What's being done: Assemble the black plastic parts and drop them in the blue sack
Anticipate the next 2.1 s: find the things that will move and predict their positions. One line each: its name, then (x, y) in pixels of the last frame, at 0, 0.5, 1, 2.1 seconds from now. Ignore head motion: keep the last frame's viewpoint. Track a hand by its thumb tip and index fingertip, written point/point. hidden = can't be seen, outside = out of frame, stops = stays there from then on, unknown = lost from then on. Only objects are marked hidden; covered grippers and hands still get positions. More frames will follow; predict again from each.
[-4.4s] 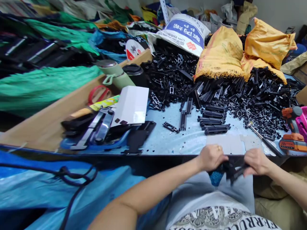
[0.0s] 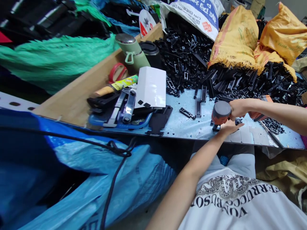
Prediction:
left hand: (244, 125)/(235, 115) (234, 133)/(231, 119) (234, 130)/(230, 117) (234, 130)/(230, 117)

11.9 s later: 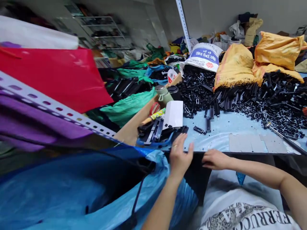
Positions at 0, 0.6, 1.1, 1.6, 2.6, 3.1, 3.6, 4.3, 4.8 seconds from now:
long black plastic housing: hidden hidden hidden hidden (241, 122) (245, 135) (243, 132) (251, 127) (242, 137)
short black plastic link: hidden hidden hidden hidden (205, 109) (220, 119) (237, 130) (246, 126) hidden
left hand: (191, 142)/(185, 134) (227, 117)/(221, 114) (228, 114)/(225, 111) (212, 122)/(210, 120) (213, 109)/(210, 108) unknown
right hand: (204, 168)/(203, 166) (242, 143)/(243, 142) (238, 140)/(239, 139) (225, 120)/(225, 118) (238, 123)/(238, 119) (250, 138)/(250, 130) (242, 127)/(240, 121) (250, 128)/(247, 120) (252, 116)/(250, 113)

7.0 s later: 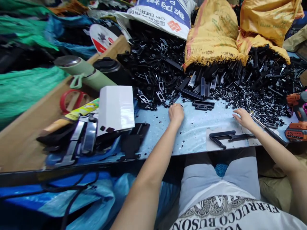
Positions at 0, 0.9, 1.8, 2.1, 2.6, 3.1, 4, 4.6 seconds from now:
long black plastic housing: (222, 134) (223, 134) (223, 131) (223, 131) (223, 131) (223, 131) (223, 133) (240, 162)
narrow black plastic strip: (241, 137) (238, 138) (248, 135) (248, 135) (248, 135) (255, 137) (232, 138) hidden
left hand: (184, 106)/(185, 107) (212, 133)/(215, 131) unknown
right hand: (233, 115)/(233, 112) (236, 127)/(233, 127) (212, 141)/(207, 133) (211, 135)/(206, 127) (211, 135)/(207, 126) (227, 139)/(228, 126) (236, 138)/(243, 137) (239, 145)/(224, 136)

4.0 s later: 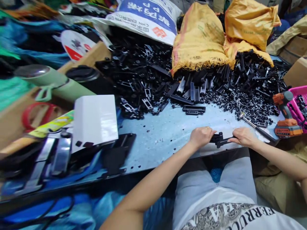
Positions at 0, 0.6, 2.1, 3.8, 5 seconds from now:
long black plastic housing: (216, 137) (233, 165) hidden hidden hidden
long black plastic housing: hidden hidden (220, 130) (214, 132) (211, 140)
left hand: (213, 132)/(210, 125) (221, 177)/(231, 153) (196, 122)/(190, 117) unknown
right hand: (228, 141)/(235, 140) (231, 148)/(216, 140) (215, 135)/(215, 123) (211, 133)/(210, 124) (252, 92)/(250, 93)

